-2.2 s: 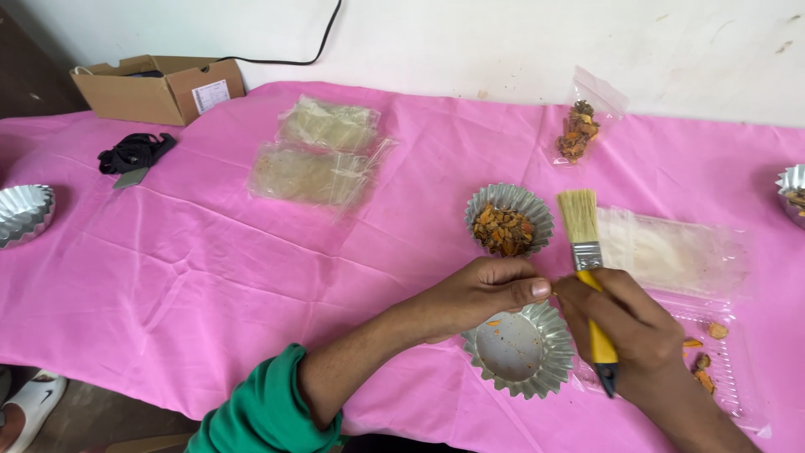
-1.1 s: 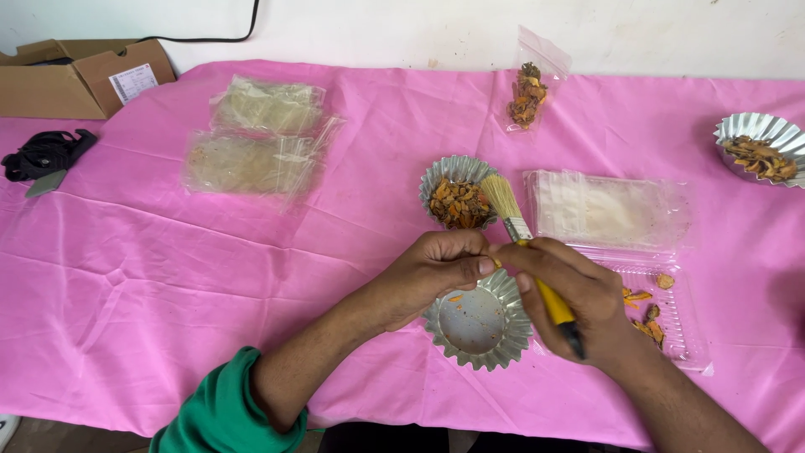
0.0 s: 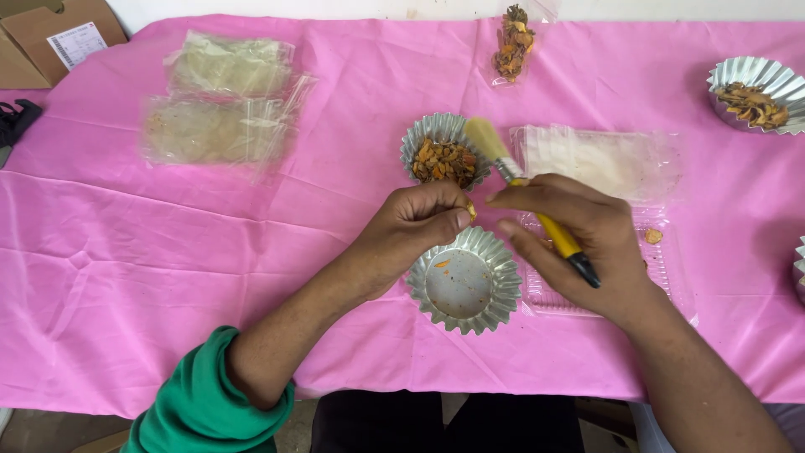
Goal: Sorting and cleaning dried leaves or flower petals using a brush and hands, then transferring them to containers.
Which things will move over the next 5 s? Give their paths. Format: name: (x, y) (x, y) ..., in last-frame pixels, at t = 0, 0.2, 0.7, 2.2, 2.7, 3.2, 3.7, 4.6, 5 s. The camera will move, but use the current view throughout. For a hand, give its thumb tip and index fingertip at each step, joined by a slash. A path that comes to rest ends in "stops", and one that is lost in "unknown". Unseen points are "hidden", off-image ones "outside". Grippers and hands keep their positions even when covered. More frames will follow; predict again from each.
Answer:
yellow-handled paintbrush: (531, 203) (521, 208) (520, 211) (712, 291) (710, 293) (724, 305) (549, 274) (567, 272) (563, 275)
small dried orange slice: (441, 264) (441, 264) (441, 264) hidden hidden (465, 255) (475, 285) (492, 289) (491, 289)
left hand: (471, 216)/(462, 231) (476, 229)/(467, 242) (482, 229)/(470, 245) (420, 278)/(439, 287) (421, 283)/(434, 284) (477, 259)/(479, 272) (475, 282)/(483, 285) (485, 283)/(472, 312) (485, 290)/(495, 305)
right hand: (505, 227)/(489, 206) (489, 238)/(484, 221) (496, 233)/(491, 220) (684, 293)/(671, 282) (684, 293)/(672, 285) (696, 303)/(660, 271) (477, 302)/(481, 265) (490, 303)/(502, 268) (489, 303)/(490, 268)

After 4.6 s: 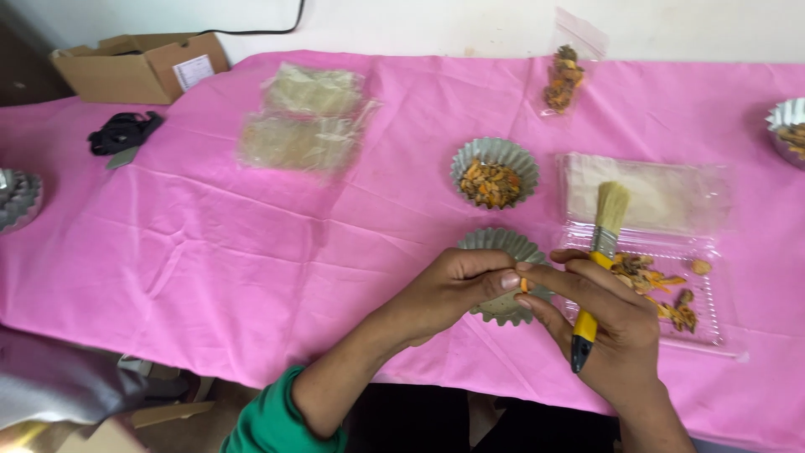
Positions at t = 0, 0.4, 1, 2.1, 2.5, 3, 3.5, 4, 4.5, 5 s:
yellow-handled paintbrush: (596, 277) (592, 277) (575, 285) (554, 292) (548, 291) (546, 299) (604, 316) (623, 338) (638, 332) (584, 294)
small dried orange slice: (523, 284) (523, 284) (515, 275) (509, 269) (508, 270) (512, 268) (491, 256) (505, 266) (511, 264) (519, 276)
left hand: (517, 276)/(504, 303) (517, 283)/(526, 300) (509, 272)/(508, 293) (504, 270)/(522, 268) (504, 275)/(519, 280) (504, 273)/(523, 271) (493, 265)/(479, 286) (495, 266)/(513, 260) (499, 272)/(516, 263) (514, 276)/(524, 293)
right hand: (522, 301)/(534, 269) (520, 299)/(523, 266) (549, 297)/(543, 274) (521, 288)/(526, 279) (516, 291)/(522, 281) (513, 287)/(519, 285) (613, 303)/(586, 280) (639, 322)/(603, 310) (641, 329)/(604, 311) (533, 307)/(532, 266)

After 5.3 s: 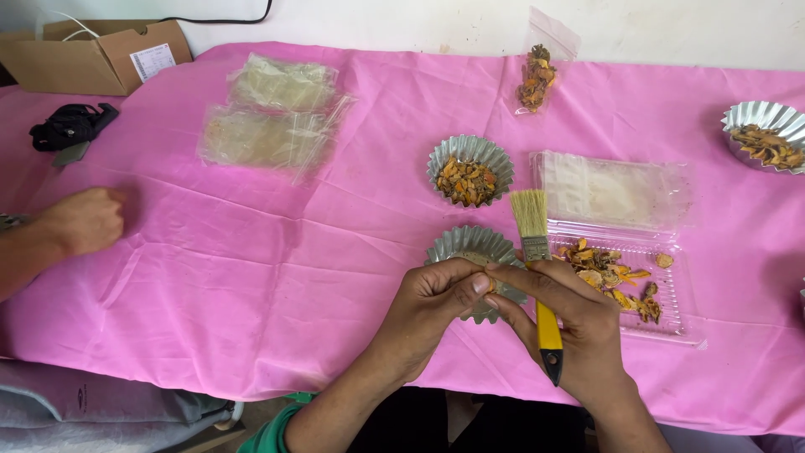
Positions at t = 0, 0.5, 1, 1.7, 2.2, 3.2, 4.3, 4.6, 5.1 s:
yellow-handled paintbrush: (542, 287) (549, 288) (540, 292) (597, 327) (604, 328) (704, 274) (775, 321) (780, 323) (774, 320)
small dried orange slice: (491, 268) (496, 285) (491, 284) (477, 258) (475, 267) (634, 272) hidden hidden hidden
clear plastic zip bag: (611, 190) (611, 190) (611, 190) (611, 190) (611, 190) (611, 190) (624, 191) (621, 187) (638, 155)
left hand: (486, 278)/(499, 291) (484, 284)/(501, 294) (484, 281)/(504, 287) (471, 265)/(489, 259) (474, 270)/(489, 265) (446, 287)/(455, 261) (579, 186)/(539, 194) (561, 165)/(546, 167) (581, 127)/(582, 139)
right hand: (490, 302)/(494, 267) (494, 304)/(502, 270) (488, 302)/(494, 268) (628, 313)/(559, 298) (596, 328)/(550, 302) (649, 287)/(655, 259) (723, 321)/(711, 301) stops

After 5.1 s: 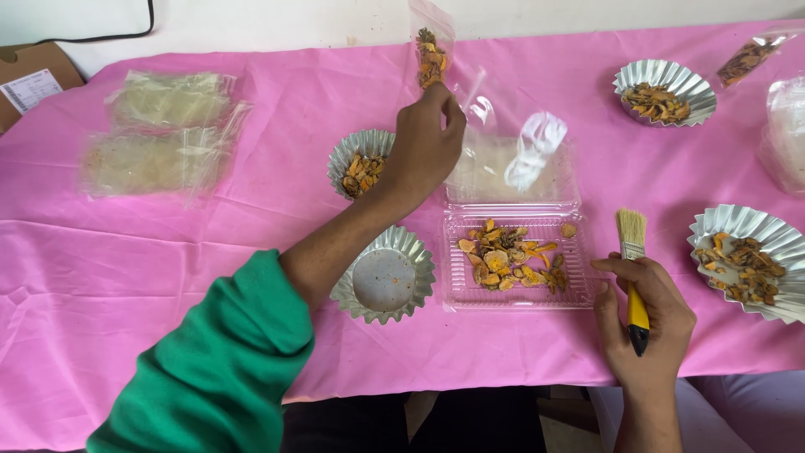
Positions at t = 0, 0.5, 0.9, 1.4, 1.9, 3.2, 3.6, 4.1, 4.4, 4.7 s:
yellow-handled paintbrush: (635, 282) (630, 264) (513, 152) (428, 169) (408, 168) stops
clear plastic zip bag: (509, 135) (359, 172) (319, 207) (300, 218) (324, 222) (290, 159) (297, 179) (313, 191) (312, 211) (293, 208)
left hand: (457, 113)/(458, 125) (299, 128)/(311, 141) (294, 169)/(305, 145) (294, 163)/(317, 151) (322, 221)/(288, 233) (285, 180)/(309, 144) (296, 210)/(310, 205) (339, 216)/(325, 166) (324, 204)/(303, 217) (304, 201)/(288, 160)
right hand: (610, 284)/(596, 266) (612, 252)/(604, 255) (492, 167)/(507, 164) (420, 153)/(397, 152) (397, 202)/(395, 207) (293, 234)/(292, 200) (337, 231)/(320, 142) (346, 226)/(322, 158) (380, 233)/(343, 163) (370, 180)/(337, 143)

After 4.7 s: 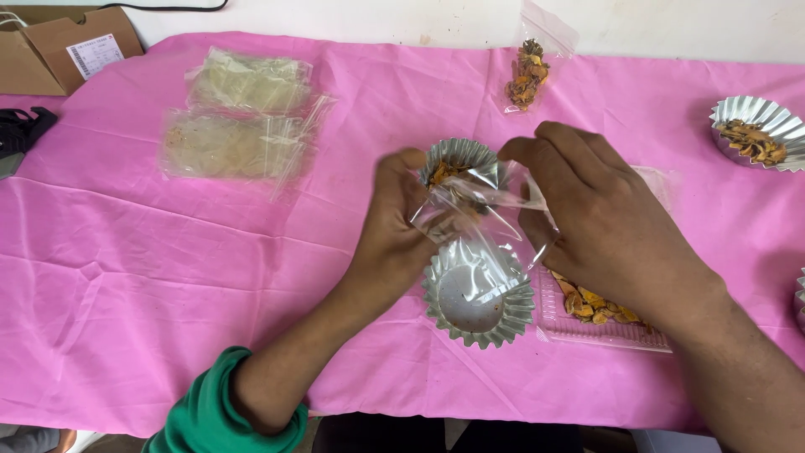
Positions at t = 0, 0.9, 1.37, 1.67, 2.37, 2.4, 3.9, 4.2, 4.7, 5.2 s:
clear plastic zip bag: (484, 237) (396, 154) (404, 154) (454, 160) (506, 124) (507, 127) (510, 143) (514, 148) (527, 147) (525, 158)
left hand: (464, 222)/(439, 173) (426, 184)/(427, 179) (465, 221)/(448, 165) (481, 233)/(489, 189) (423, 178)/(427, 173) (423, 178)/(426, 171) (420, 195)/(439, 157) (402, 197)/(427, 154) (408, 201)/(452, 180) (436, 211)/(443, 175)
right hand: (529, 206)/(506, 163) (450, 280)/(446, 173) (459, 241)/(448, 158) (510, 178)/(512, 149) (566, 131)/(560, 115) (566, 134)/(562, 115) (570, 158)/(563, 114) (582, 158)/(564, 116) (608, 160)/(582, 113) (584, 176)/(559, 123)

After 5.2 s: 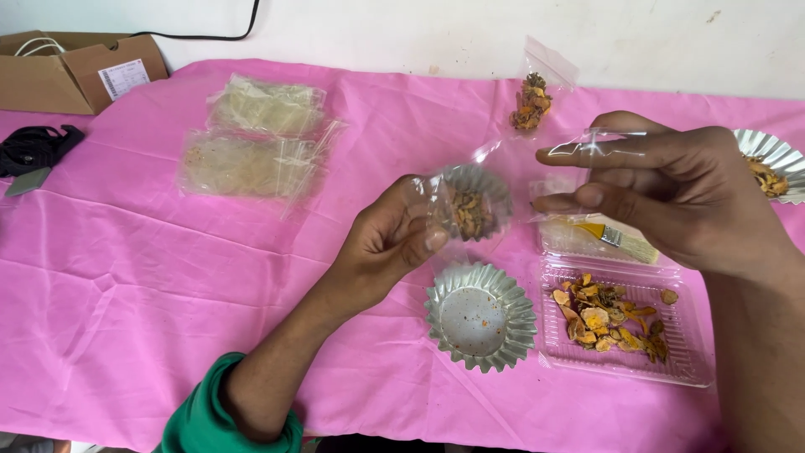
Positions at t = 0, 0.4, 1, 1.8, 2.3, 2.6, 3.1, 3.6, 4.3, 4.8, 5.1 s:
clear plastic zip bag: (526, 186) (534, 194) (535, 197) (523, 332) (540, 426) (548, 415) (514, 249) (573, 241) (553, 226) (572, 226) (573, 232)
bunch of dried orange slices: (599, 308) (599, 308) (599, 308) (599, 308) (599, 308) (599, 308) (599, 308) (599, 308) (613, 313) (639, 316) (722, 287)
left hand: (440, 234)/(448, 200) (431, 222)/(449, 189) (420, 236)/(446, 187) (537, 392)/(553, 259) outside/(651, 416) outside/(661, 370) (582, 318)/(563, 253) (621, 311)/(610, 245) (584, 297)/(603, 224) (610, 303)/(631, 226) (614, 313)/(635, 229)
right hand: (582, 205)/(558, 155) (608, 204)/(573, 164) (622, 203)/(593, 178) (586, 348)/(555, 340) (619, 440)/(579, 424) (639, 432)/(620, 413) unknown

